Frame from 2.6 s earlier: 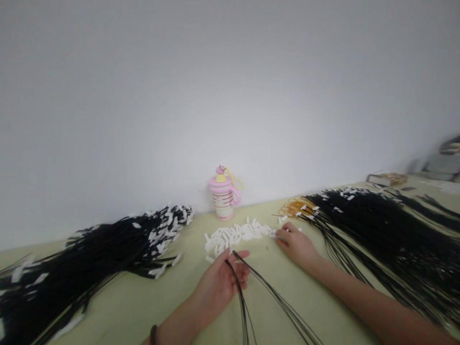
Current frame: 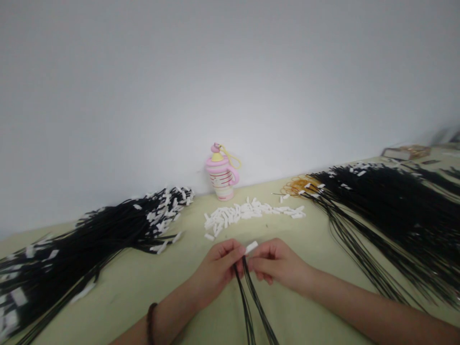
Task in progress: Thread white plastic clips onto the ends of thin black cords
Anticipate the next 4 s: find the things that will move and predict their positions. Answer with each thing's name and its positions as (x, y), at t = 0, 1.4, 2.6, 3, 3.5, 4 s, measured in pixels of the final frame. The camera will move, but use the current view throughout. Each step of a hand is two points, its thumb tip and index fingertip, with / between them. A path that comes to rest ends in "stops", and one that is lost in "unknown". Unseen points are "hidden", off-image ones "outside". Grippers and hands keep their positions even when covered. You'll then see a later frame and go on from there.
single thin black cord: hidden (320, 233) (300, 318) (298, 320) (302, 323) (301, 327)
left hand: (245, 249)/(242, 262) (241, 242)/(238, 251) (241, 242)/(237, 256) (241, 244)/(238, 257) (243, 246)/(242, 258) (246, 250)/(241, 264)
right hand: (251, 264)/(250, 274) (289, 223)/(282, 224) (263, 256)/(267, 265) (261, 258)/(266, 268) (265, 261)/(270, 269) (265, 269)/(267, 273)

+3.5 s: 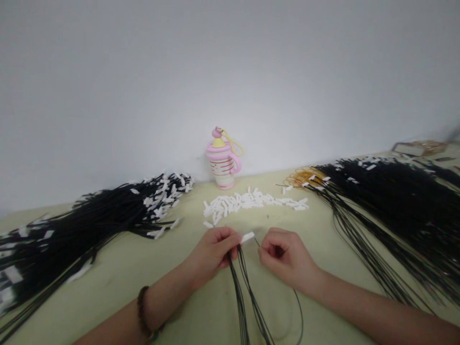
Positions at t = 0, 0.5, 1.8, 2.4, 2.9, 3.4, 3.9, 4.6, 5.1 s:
bunch of thin black cords: (246, 295) (246, 298) (246, 301) (247, 302) (219, 305) (241, 301) (241, 301) (242, 303) (239, 301)
white plastic clip: (247, 237) (249, 242) (251, 247) (251, 245) (241, 245) (249, 247) (246, 239) (247, 242) (244, 236)
single thin black cord: (301, 316) (301, 321) (310, 328) (305, 329) (258, 263) (251, 219) (261, 256) (288, 245) (291, 307)
left hand: (243, 236)/(241, 248) (245, 240)/(240, 254) (248, 246)/(242, 258) (246, 242)/(242, 255) (233, 241)/(229, 253) (244, 248)/(241, 259) (242, 238)/(236, 251) (244, 243)/(239, 255) (240, 236)/(236, 249)
right hand: (265, 252)/(270, 260) (265, 260)/(267, 265) (264, 258)/(262, 266) (261, 255)/(260, 261) (263, 248)/(253, 249) (262, 257)/(261, 261) (267, 264)/(255, 249) (347, 152)/(340, 151) (265, 254)/(269, 269)

